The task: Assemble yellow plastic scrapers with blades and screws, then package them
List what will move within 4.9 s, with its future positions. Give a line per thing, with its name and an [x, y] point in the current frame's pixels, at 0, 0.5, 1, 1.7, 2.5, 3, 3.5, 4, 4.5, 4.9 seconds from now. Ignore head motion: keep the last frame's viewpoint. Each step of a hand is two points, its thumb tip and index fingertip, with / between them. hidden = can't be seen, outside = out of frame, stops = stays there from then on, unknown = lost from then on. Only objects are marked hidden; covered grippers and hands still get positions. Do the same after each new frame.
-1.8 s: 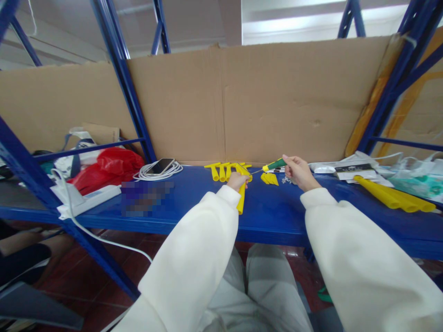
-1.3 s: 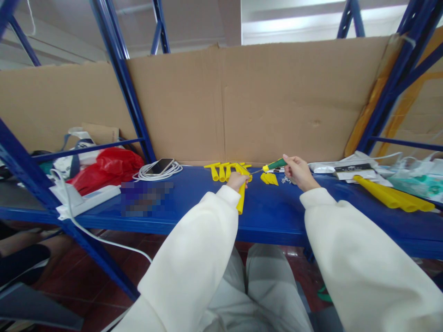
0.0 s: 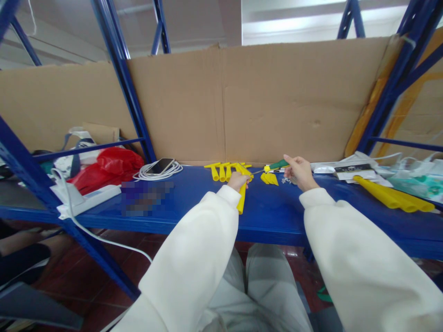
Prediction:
green and yellow screwdriver: [274, 166] [277, 165] [266, 176] [263, 185] stops
yellow plastic scraper: [243, 190] [242, 189] [242, 189] [243, 183] [252, 181] [253, 180] [256, 179] stops
left hand: [250, 179]/[250, 177] [249, 178]/[249, 177] [249, 179]/[250, 177] [251, 176]/[250, 164] [253, 186]/[264, 181] [251, 185]/[262, 179] [252, 184]/[263, 178] [252, 184]/[263, 179] [251, 182]/[262, 175] [252, 183]/[265, 174]
right hand: [281, 152]/[290, 162] [285, 152]/[295, 160] [270, 170]/[276, 173] [290, 176]/[288, 174] [291, 182]/[289, 183] [265, 175]/[269, 178] [258, 178]/[265, 181] [259, 179]/[265, 180] [261, 176]/[264, 172] [265, 173]/[266, 170]

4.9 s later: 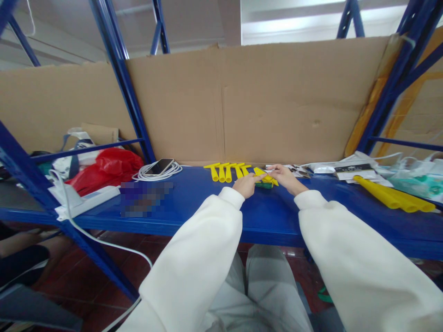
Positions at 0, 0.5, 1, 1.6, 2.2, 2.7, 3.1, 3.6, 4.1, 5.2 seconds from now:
yellow plastic scraper: [257, 178] [251, 176] [248, 183] [251, 185] [251, 185] [250, 185] [253, 185] [254, 186] [254, 186] [247, 182]
left hand: [252, 183]/[265, 175] [253, 178]/[262, 165] [256, 177]/[253, 161] [259, 180]/[255, 166] [259, 180]/[255, 166] [259, 179]/[253, 166] [262, 180]/[258, 166] [264, 182]/[262, 167] [265, 182]/[264, 166] [254, 175]/[247, 163]
right hand: [265, 173]/[266, 170] [288, 177]/[285, 179] [283, 179]/[285, 179] [284, 180]/[285, 180] [285, 181]/[287, 178] [286, 176]/[284, 177] [266, 167]/[268, 169] [263, 167]/[265, 170] [263, 168]/[267, 170] [264, 187]/[266, 184]

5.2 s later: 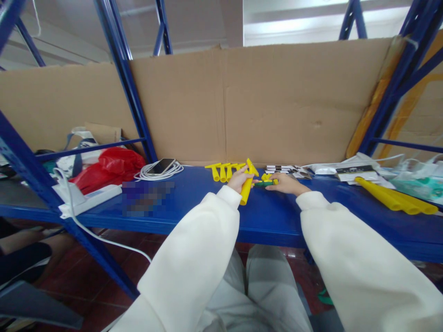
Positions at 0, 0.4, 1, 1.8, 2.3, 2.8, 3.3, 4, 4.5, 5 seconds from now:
green and yellow screwdriver: [264, 184] [268, 172] [279, 163] [280, 162] [278, 161] stops
right hand: [265, 187]/[266, 185] [269, 161]/[273, 168] [289, 150]/[292, 160] [291, 151]/[292, 160] [288, 149]/[288, 155] [286, 149]/[291, 158] [289, 147]/[286, 156] stops

